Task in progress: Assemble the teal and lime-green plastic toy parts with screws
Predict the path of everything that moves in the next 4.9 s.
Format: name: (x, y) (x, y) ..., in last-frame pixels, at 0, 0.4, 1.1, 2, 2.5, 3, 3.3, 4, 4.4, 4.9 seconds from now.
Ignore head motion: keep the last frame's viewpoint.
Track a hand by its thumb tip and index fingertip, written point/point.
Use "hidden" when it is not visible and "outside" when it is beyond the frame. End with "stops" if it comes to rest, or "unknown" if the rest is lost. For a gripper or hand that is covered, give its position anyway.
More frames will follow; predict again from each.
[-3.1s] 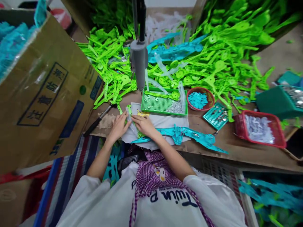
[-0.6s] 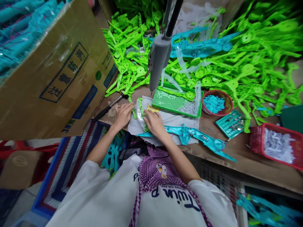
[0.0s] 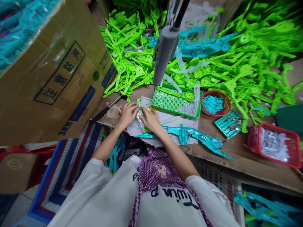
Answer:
lime-green toy arm cover with round end: hidden hidden hidden (118, 96) (120, 114) (134, 117) (141, 118) stops
left hand: (138, 109)/(140, 107) (137, 108)/(140, 107) (136, 108)/(140, 107) (110, 100)/(114, 98) (106, 97)/(107, 90) unknown

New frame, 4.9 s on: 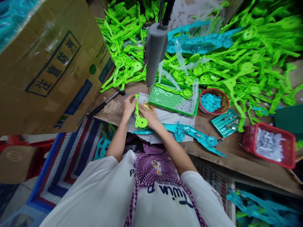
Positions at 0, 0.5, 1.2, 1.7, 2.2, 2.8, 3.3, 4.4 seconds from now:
gray electric screwdriver: (155, 53) (155, 53) (155, 53) (155, 53) (155, 53) (155, 53) (155, 53) (170, 64)
lime-green toy arm cover with round end: (138, 113) (140, 114) (139, 114) (143, 118) (142, 116) (142, 117) (144, 119) (144, 120)
left hand: (136, 99)/(137, 96) (137, 99)/(136, 96) (137, 100)/(136, 96) (138, 105)/(137, 99) (139, 105)/(137, 100) (141, 99)/(136, 100) (143, 116)/(144, 113) (142, 115)/(143, 111)
right hand: (139, 112)/(133, 106) (144, 118)/(141, 111) (142, 129)/(139, 120) (149, 133)/(143, 126) (150, 134)/(145, 127) (150, 134)/(145, 128) (159, 98)/(164, 78) (164, 64)/(158, 71)

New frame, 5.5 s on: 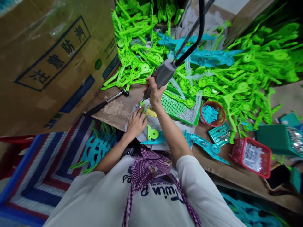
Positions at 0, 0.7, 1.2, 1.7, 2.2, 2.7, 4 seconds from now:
gray electric screwdriver: (160, 78) (142, 84) (191, 77) (189, 77) (188, 77) (171, 102) (187, 75)
lime-green toy arm cover with round end: (147, 124) (148, 124) (147, 124) (147, 121) (146, 117) stops
left hand: (145, 119)/(146, 116) (145, 119)/(146, 115) (146, 118)/(146, 114) (147, 115)/(147, 111) (152, 136)/(156, 133) (151, 136)/(155, 134) (155, 133)/(156, 131)
right hand: (148, 77)/(144, 80) (131, 85)/(136, 89) (182, 75)/(174, 77) (178, 75)/(171, 78) (180, 74)/(172, 77) (158, 108)/(152, 105) (179, 74)/(170, 77)

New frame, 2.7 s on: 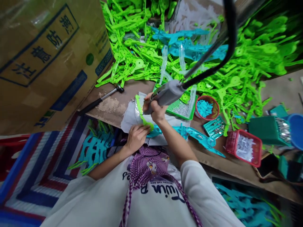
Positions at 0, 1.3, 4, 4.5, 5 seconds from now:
gray electric screwdriver: (165, 96) (182, 69) (136, 114) (197, 83) (177, 75)
teal plastic toy bow body: (181, 132) (181, 132) (181, 132) (170, 132) (183, 132)
lime-green toy arm cover with round end: (142, 115) (143, 113) hidden (135, 109) (133, 110)
right hand: (152, 101)/(146, 99) (173, 68)/(164, 72) (122, 125)/(129, 117) (174, 97)/(173, 90) (176, 125)/(182, 114)

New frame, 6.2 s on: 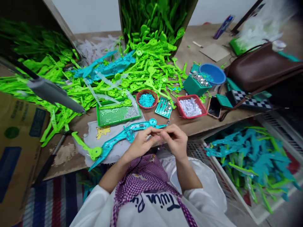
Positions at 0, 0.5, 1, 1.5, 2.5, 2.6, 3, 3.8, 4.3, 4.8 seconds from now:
teal plastic toy bow body: (129, 133) (129, 133) (129, 133) (125, 138) (120, 145) stops
lime-green toy arm half with round end: hidden (162, 92) (167, 98) (162, 107) (150, 127) (150, 126) (152, 124) (152, 124) (151, 127) (153, 125)
left hand: (161, 135)/(163, 134) (143, 136)/(143, 137) (144, 144)/(146, 144) (146, 136)/(147, 137) (138, 142)/(140, 142) (138, 142)/(140, 143) (137, 143)/(138, 143) (142, 136)/(144, 134) (144, 131)/(145, 125) (154, 131)/(156, 128)
right hand: (160, 132)/(160, 136) (162, 96)/(162, 100) (162, 74)/(165, 82) unknown

